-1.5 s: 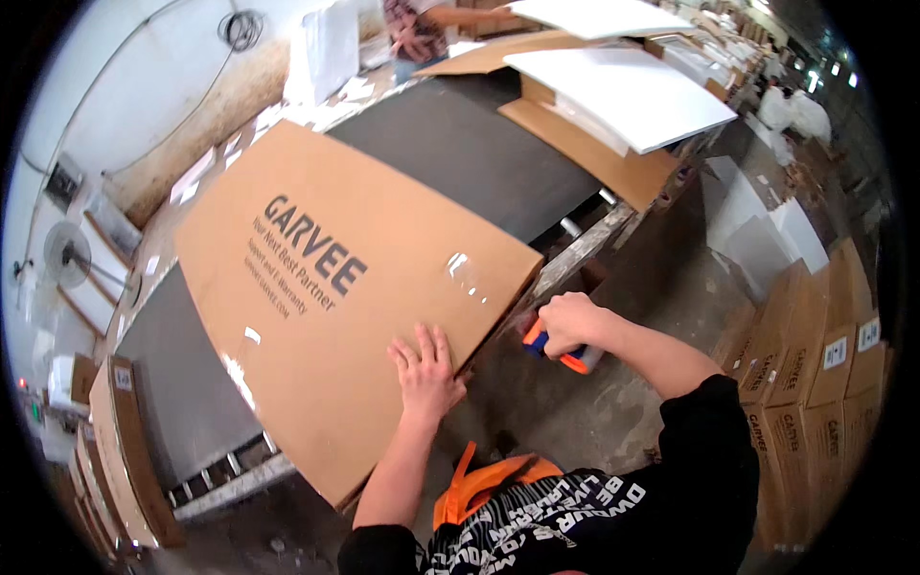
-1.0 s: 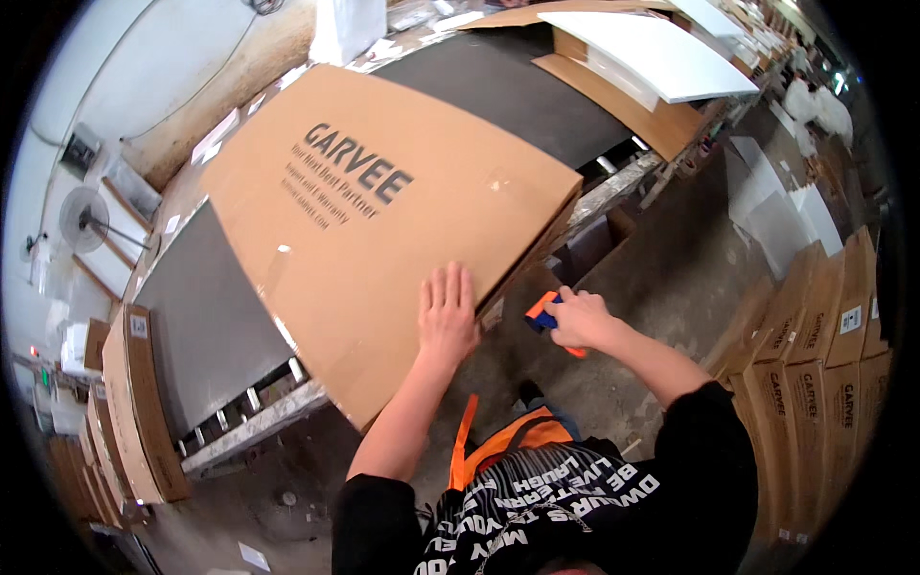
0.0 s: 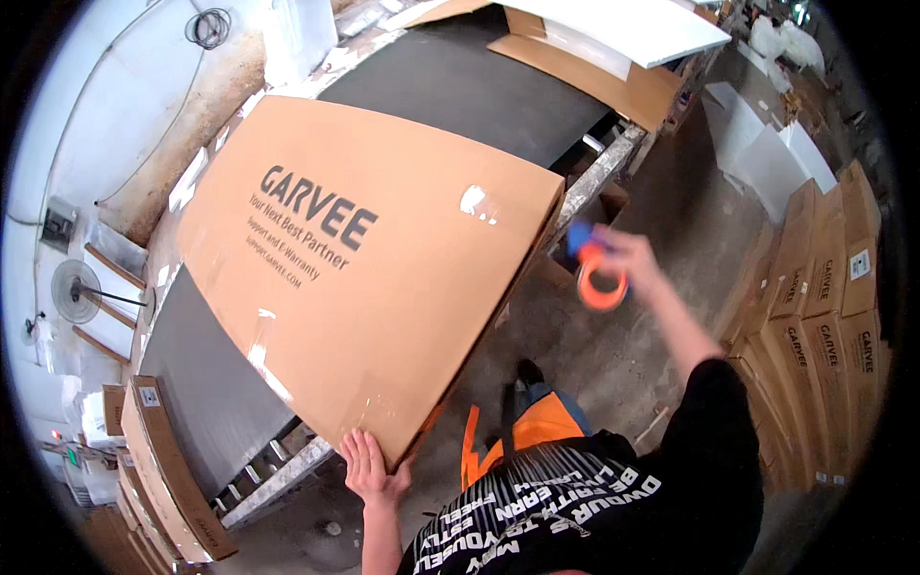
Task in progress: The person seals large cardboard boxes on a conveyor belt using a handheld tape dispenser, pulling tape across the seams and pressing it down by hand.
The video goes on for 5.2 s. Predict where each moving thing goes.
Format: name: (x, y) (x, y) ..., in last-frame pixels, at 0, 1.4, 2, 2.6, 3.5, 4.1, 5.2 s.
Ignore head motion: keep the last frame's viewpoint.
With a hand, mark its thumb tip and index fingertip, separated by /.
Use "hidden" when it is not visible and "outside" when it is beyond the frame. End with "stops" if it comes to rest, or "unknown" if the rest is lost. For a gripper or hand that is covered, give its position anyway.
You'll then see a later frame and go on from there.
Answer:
large GARVEE cardboard box: (359, 259) (381, 282) (377, 345) (381, 354) (407, 278) (468, 183) (327, 315)
orange and blue tape dispenser: (595, 267) (443, 448) (396, 462) (473, 438) (584, 431) (516, 206) (549, 339)
left hand: (406, 454)/(367, 433) (477, 360)/(476, 345) (407, 465)/(438, 452) (389, 462)/(411, 424) (470, 400)/(497, 358) (568, 212)/(542, 158) (508, 440)/(502, 433)
right hand: (598, 264)/(593, 233) (446, 461)/(463, 425) (391, 497)/(403, 475) (479, 464)/(491, 431) (586, 437)/(602, 411) (542, 187)/(521, 183) (583, 366)/(547, 297)

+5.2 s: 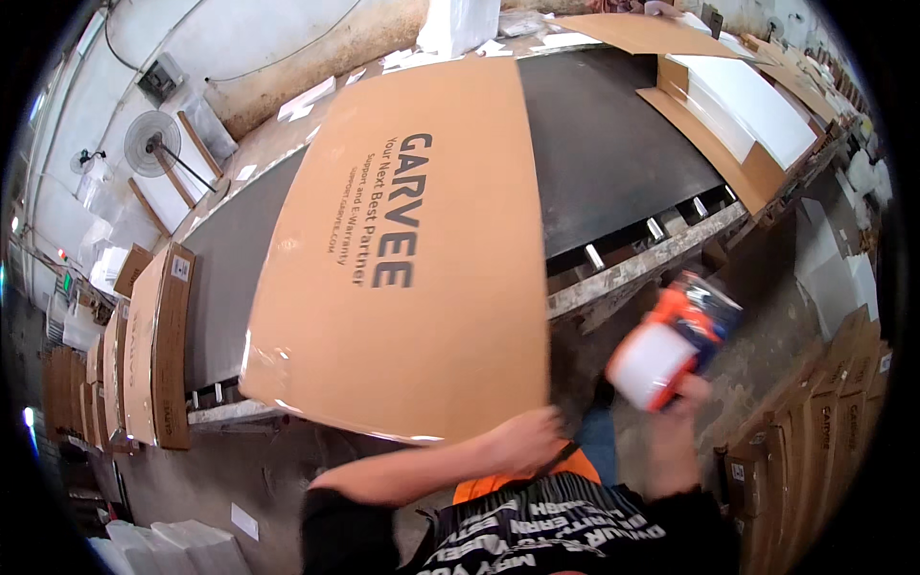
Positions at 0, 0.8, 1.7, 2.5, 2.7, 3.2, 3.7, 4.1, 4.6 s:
large GARVEE cardboard box: (410, 252) (356, 241) (304, 259) (351, 280) (341, 310) (343, 326) (366, 283) (357, 275) (332, 281)
orange and blue tape dispenser: (673, 342) (260, 294) stops
left hand: (539, 457)/(535, 447) (319, 473)/(322, 502) (211, 318)/(224, 304) (333, 372)/(298, 375) (303, 397)/(271, 393) (357, 467)/(323, 420) (388, 419)/(359, 369) (380, 408)/(345, 364) (451, 366)/(446, 314)
right hand: (681, 387)/(666, 309) (471, 144)/(501, 113) (414, 400)/(448, 381) (468, 159)/(498, 164) (498, 218)/(527, 226) (546, 370)/(556, 344) (541, 270)/(552, 262) (530, 272)/(519, 276) (387, 281)/(392, 250)

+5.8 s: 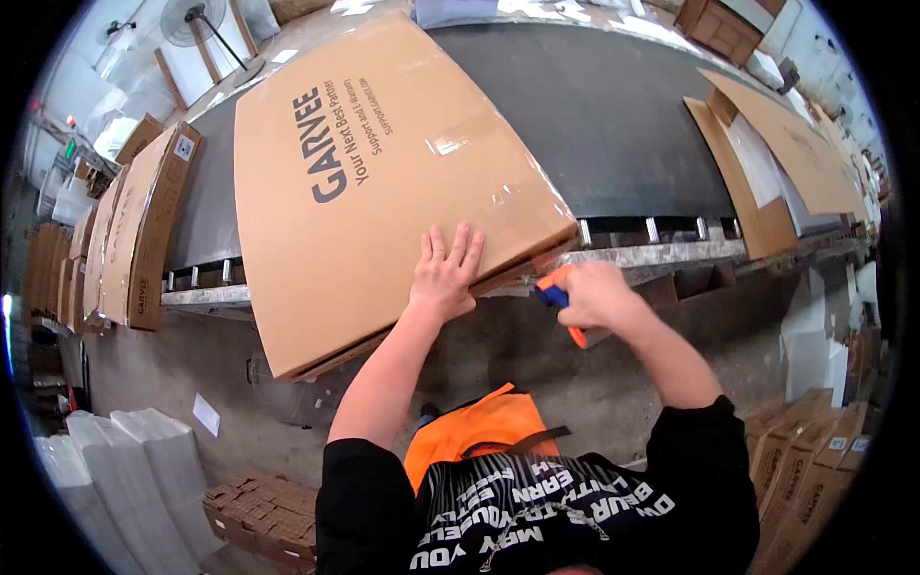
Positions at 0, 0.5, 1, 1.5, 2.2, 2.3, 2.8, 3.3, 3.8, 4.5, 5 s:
large GARVEE cardboard box: (388, 194) (374, 203) (341, 204) (356, 204) (366, 185) (368, 184) (397, 171) (403, 176) (413, 165) (331, 217) (325, 231)
orange and blue tape dispenser: (566, 303) (506, 331) (310, 306) (380, 369) (495, 157) (512, 110) (554, 169) (549, 336) (467, 311) (291, 377) (250, 330)
left hand: (460, 293)/(479, 234) (426, 305)/(432, 252) (320, 358)/(297, 319) (310, 355)/(296, 317) (453, 311)/(453, 236) (483, 288)/(486, 218) (469, 280)/(487, 220) (466, 280)/(475, 223) (528, 269)/(536, 267) (335, 331)/(346, 326) (277, 351)/(301, 349)
right hand: (567, 301)/(571, 285) (503, 345)/(510, 326) (303, 317)/(313, 299) (373, 404)/(368, 378) (509, 173)/(522, 122) (521, 137)/(529, 96) (566, 182)/(573, 145) (570, 319)/(541, 290) (482, 319)/(498, 281) (283, 391)/(310, 362) (253, 355)/(264, 333)

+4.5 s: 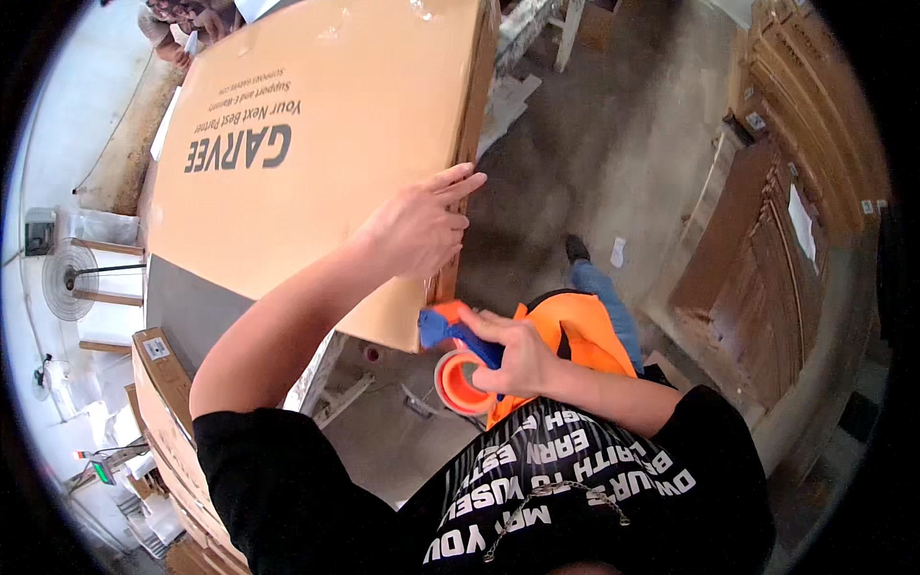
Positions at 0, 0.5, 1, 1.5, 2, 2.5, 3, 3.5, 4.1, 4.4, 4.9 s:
large GARVEE cardboard box: (316, 158) (312, 172) (310, 184) (324, 163) (334, 111) (314, 106) (307, 139) (294, 151) (262, 90) hidden hidden
orange and blue tape dispenser: (463, 356) (371, 388) (439, 403) (524, 341) (589, 124) (480, 24) (536, 50) (510, 101) (658, 1) (684, 3) outside
left hand: (445, 249)/(447, 239) (418, 356)/(436, 320) (430, 379)/(422, 295) (428, 354)/(436, 318) (473, 52)/(459, 5) (496, 21)/outside (494, 39)/(425, 11) (482, 52)/(450, 43) (448, 54)/(429, 60) outside outside
right hand: (476, 375)/(462, 312) (403, 403)/(385, 371) (437, 412)/(431, 366) (534, 359)/(515, 333) (601, 130)/(588, 103) (488, 18)/(455, 28) (542, 46)/(514, 56) (535, 99)/(504, 112) (659, 3)/outside (686, 3)/outside outside

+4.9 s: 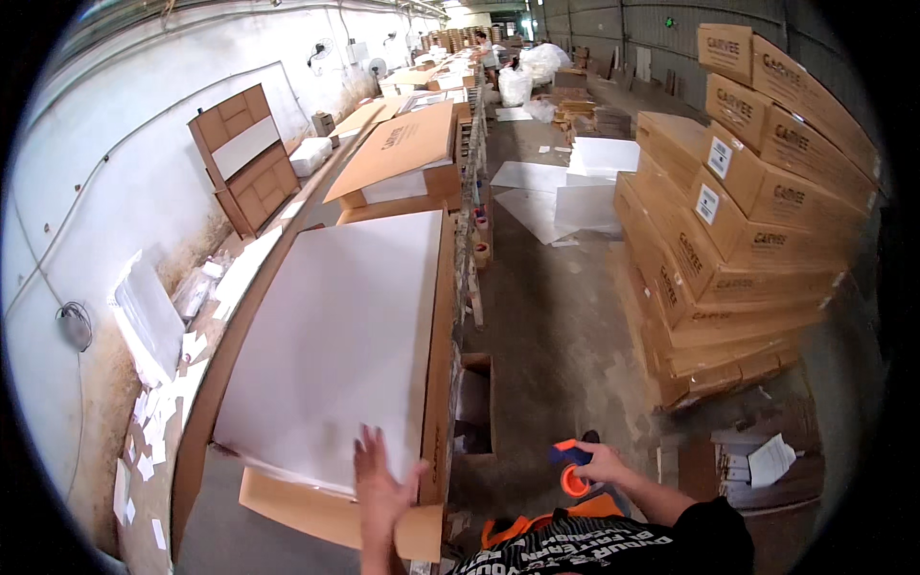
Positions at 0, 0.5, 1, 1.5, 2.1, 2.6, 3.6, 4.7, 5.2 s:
orange and blue tape dispenser: (574, 467) (544, 365) (534, 277) (430, 231) hidden hidden hidden hidden (419, 223)
large GARVEE cardboard box: (338, 359) (341, 329) (347, 337) (355, 311) (372, 303) (358, 370) (361, 335) (372, 271) (375, 249)
left hand: (415, 465)/(359, 432) (405, 478)/(375, 478) (400, 525)/(361, 517) (449, 434)/(397, 432) (476, 403)/(426, 419) (464, 393)/(423, 401) (461, 430)/(430, 416) (446, 359)/(409, 332) (348, 315)/(331, 303)
right hand: (573, 474)/(575, 445) (542, 388)/(532, 365) (537, 291)/(535, 289) (434, 239)/(434, 234) (446, 276)/(426, 274) (449, 292)/(435, 291) (456, 305)/(437, 303) (445, 273)/(437, 274) (423, 258)/(420, 263)

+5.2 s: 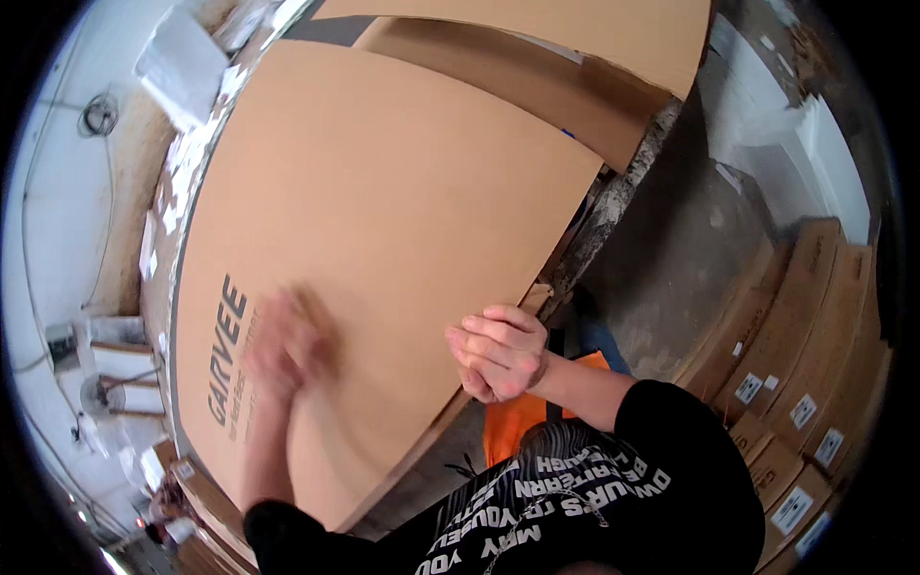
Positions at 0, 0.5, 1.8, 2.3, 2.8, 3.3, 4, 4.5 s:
orange and blue tape dispenser: (568, 134) (568, 134) (615, 296) (411, 337) (470, 367) (347, 477) (428, 469) (320, 400)
large GARVEE cardboard box: (374, 259) (408, 249) (331, 331) (313, 316) (305, 387) (299, 424) (266, 455) (257, 472)
left hand: (305, 329)/(281, 294) (196, 170)/(198, 174) (438, 404)/(389, 355) (437, 396)/(386, 353) (421, 400)/(362, 361) (360, 474)/(335, 457) (348, 492)/(316, 486) (324, 509)/(298, 503)
right hand: (465, 364)/(462, 343) (471, 388)/(467, 380) (620, 303)/(616, 238) (453, 366)/(444, 342) (511, 379)/(511, 362) (334, 521)/(305, 490) (420, 483)/(412, 461) (311, 439)/(292, 411)

